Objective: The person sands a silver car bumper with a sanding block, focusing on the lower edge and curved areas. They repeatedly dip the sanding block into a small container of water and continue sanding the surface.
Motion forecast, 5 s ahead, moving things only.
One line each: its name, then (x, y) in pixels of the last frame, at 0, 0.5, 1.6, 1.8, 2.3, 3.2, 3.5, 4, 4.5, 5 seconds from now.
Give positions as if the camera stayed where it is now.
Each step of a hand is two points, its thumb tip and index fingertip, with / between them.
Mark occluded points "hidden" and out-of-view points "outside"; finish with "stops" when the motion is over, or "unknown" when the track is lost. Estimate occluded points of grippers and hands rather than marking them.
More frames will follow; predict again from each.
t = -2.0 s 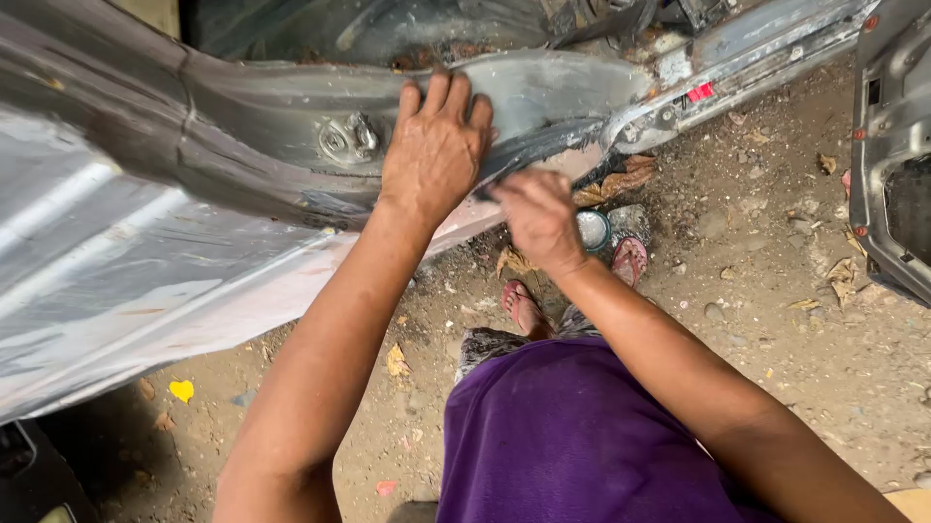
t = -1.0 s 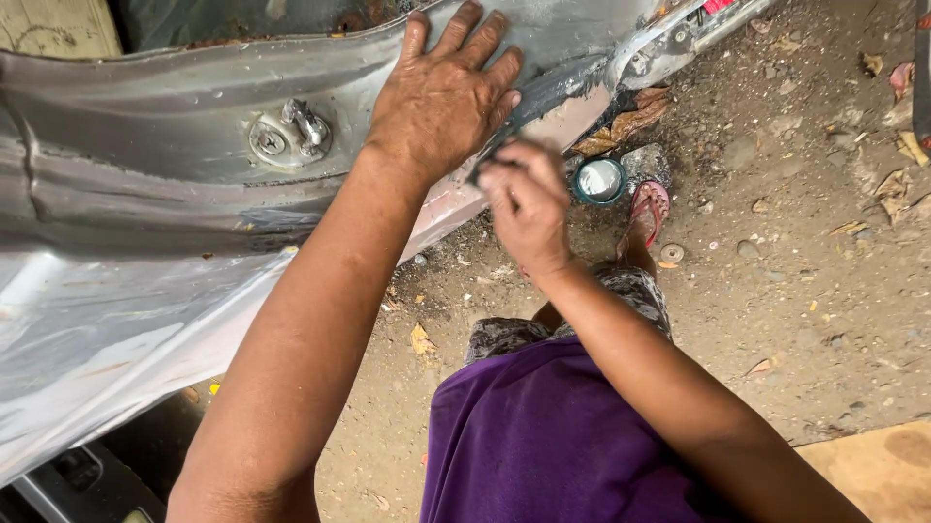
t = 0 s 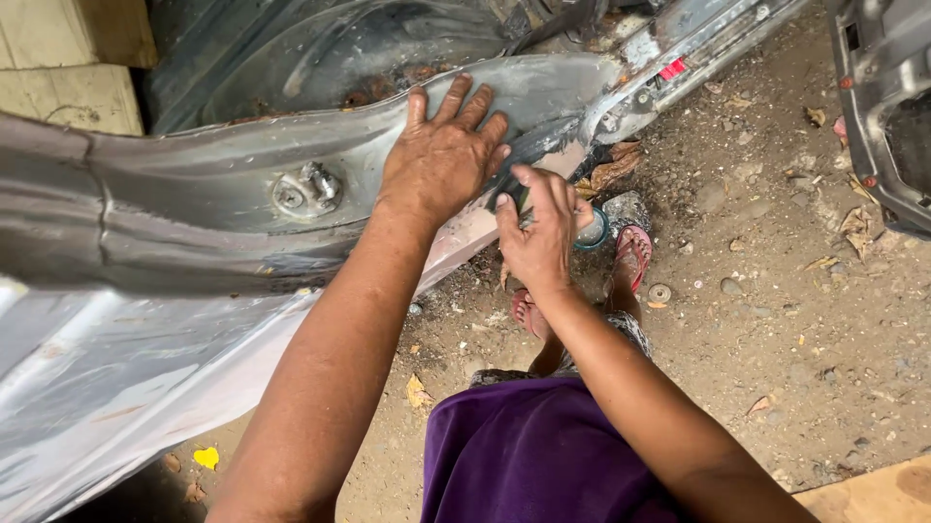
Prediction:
small dark green sanding block: (516, 196) (485, 227) (466, 219) (496, 207) (452, 233) (456, 238) (458, 228) (495, 221) (471, 228) (465, 233)
right hand: (504, 198)/(512, 169) (458, 214)/(476, 219) (447, 236)/(450, 246) (487, 200)/(495, 215) (437, 252)/(435, 264) (447, 239)/(454, 253) (431, 250)/(439, 260) (490, 203)/(498, 221) (452, 234)/(458, 248) (446, 247)/(456, 261)

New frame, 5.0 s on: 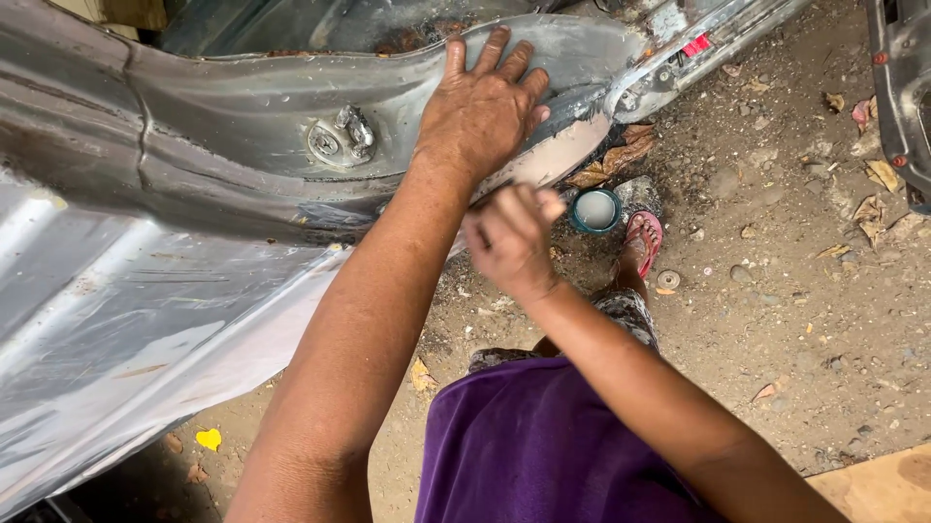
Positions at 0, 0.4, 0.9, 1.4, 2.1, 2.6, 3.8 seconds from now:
small dark green sanding block: (489, 198) (505, 183) (517, 169) (528, 169) (590, 157) hidden hidden
left hand: (542, 110)/(530, 84) (540, 107)/(530, 84) (540, 108)/(529, 83) (531, 117)/(526, 85) (480, 287)/(492, 259) (254, 459)/(235, 454) (131, 455)/(93, 415)
right hand: (469, 213)/(480, 228) (465, 237)/(474, 203) (480, 241)/(499, 183) (508, 218)/(520, 165) (573, 142)/(572, 142) (563, 108)/(615, 58) (514, 156)/(576, 112)

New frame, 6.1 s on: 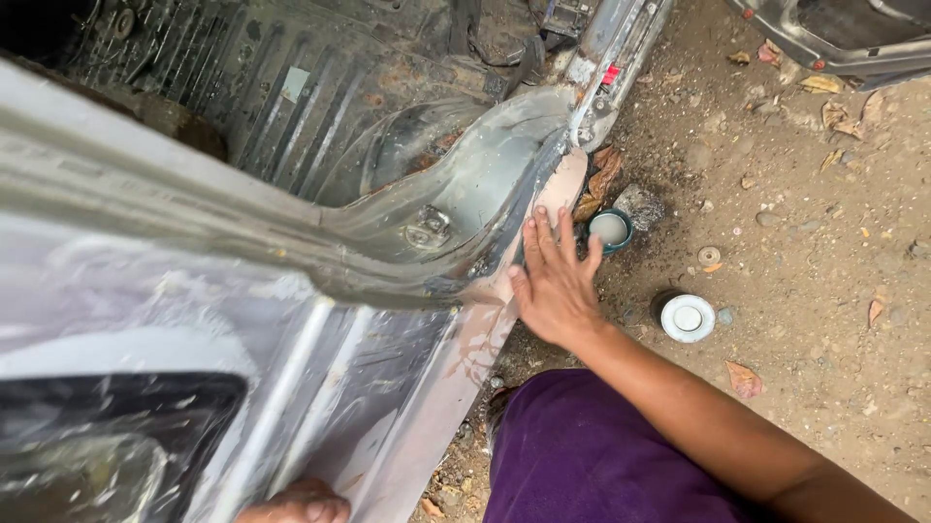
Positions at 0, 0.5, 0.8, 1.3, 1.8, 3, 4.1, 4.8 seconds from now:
left hand: (321, 518)/(313, 504) (343, 522)/(351, 494) (310, 503)/(313, 478) outside/(304, 516) outside outside/(340, 513) (526, 166)/(497, 159) (513, 150)/(504, 160)
right hand: (513, 263)/(532, 219) (520, 227)/(535, 183) (509, 215)/(525, 170) (501, 216)/(521, 179) (507, 192)/(530, 159) (495, 216)/(523, 176) (509, 277)/(527, 238) (526, 225)/(548, 188)

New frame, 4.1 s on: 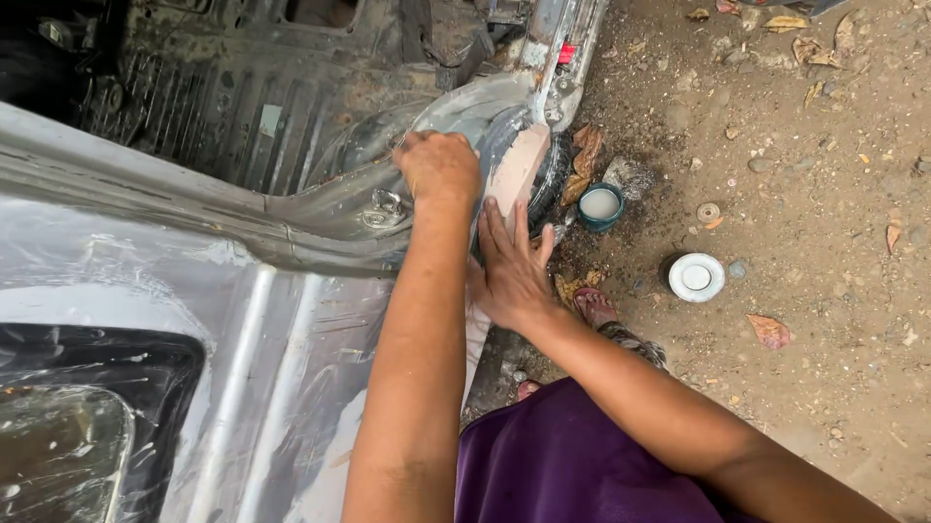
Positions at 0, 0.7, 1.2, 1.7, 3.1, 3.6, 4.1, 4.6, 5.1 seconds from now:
left hand: (472, 151)/(447, 151) (456, 139)/(454, 150) (457, 142)/(458, 151) (456, 144)/(457, 154) stops
right hand: (470, 255)/(484, 216) (478, 204)/(493, 166) (470, 232)/(482, 190) (469, 266)/(479, 217) (469, 252)/(480, 209) (472, 238)/(479, 202) (480, 209)/(485, 177) (486, 209)/(489, 181) (488, 199)/(489, 180)

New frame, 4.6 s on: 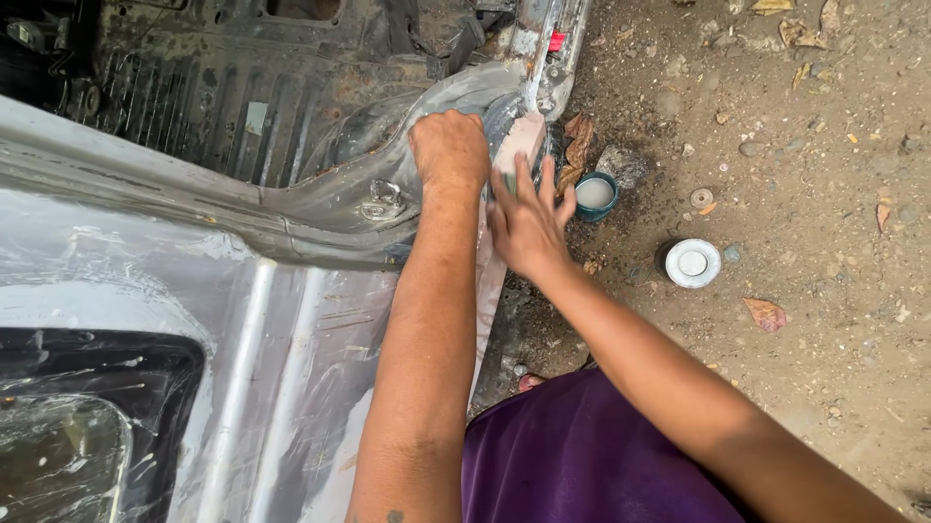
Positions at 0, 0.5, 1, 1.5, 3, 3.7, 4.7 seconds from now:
small dark green sanding block: (508, 185) (495, 192) hidden hidden hidden (537, 188) (616, 235)
left hand: (460, 133)/(461, 146) (456, 135)/(457, 143) (453, 136)/(457, 145) (459, 148)/(449, 150) (451, 145)/(452, 153) (522, 246)/(501, 209) (567, 264)/(535, 220)
right hand: (493, 199)/(495, 169) (495, 188)/(495, 168) (501, 178)/(508, 143) (487, 200)/(501, 161) (484, 190)/(485, 156) (539, 170)/(542, 145) (614, 214)/(612, 199)

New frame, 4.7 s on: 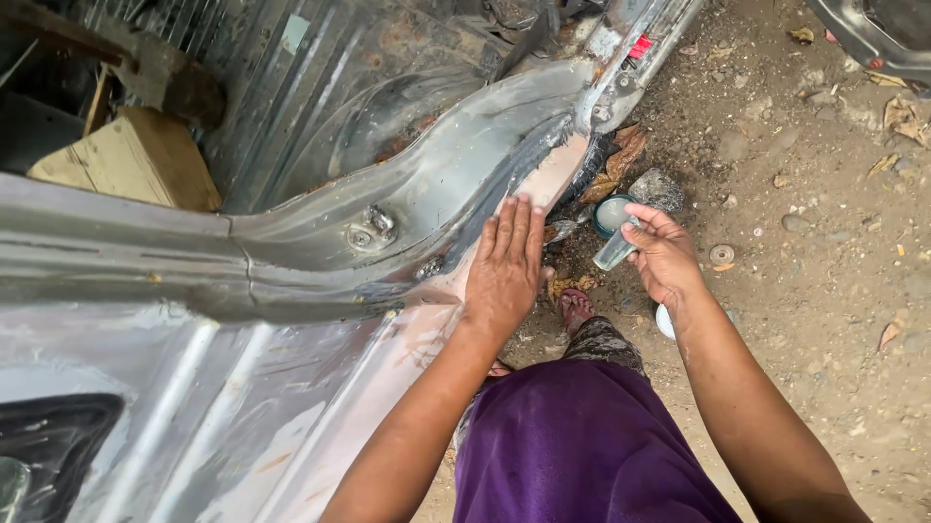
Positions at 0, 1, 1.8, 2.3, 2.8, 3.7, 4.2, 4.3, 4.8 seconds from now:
small dark green sanding block: (617, 247) (614, 233) (487, 213) (508, 193) (502, 194) (483, 220) (489, 229) (497, 216) (509, 214)
left hand: (554, 265)/(537, 208) (562, 267)/(539, 212) (482, 242)/(485, 221) (507, 211)/(504, 189) (497, 214)/(501, 193) (481, 237)/(483, 222) (477, 253)/(479, 244) (489, 236)/(495, 231) (502, 241)/(505, 230)
right hand: (623, 226)/(628, 208) (616, 211)/(618, 193) (514, 136)/(510, 112) (506, 130)/(500, 101) (507, 128)/(498, 102) (506, 128)/(499, 102) (509, 126)/(502, 102) (508, 123)/(502, 100) (577, 93)/(564, 68)

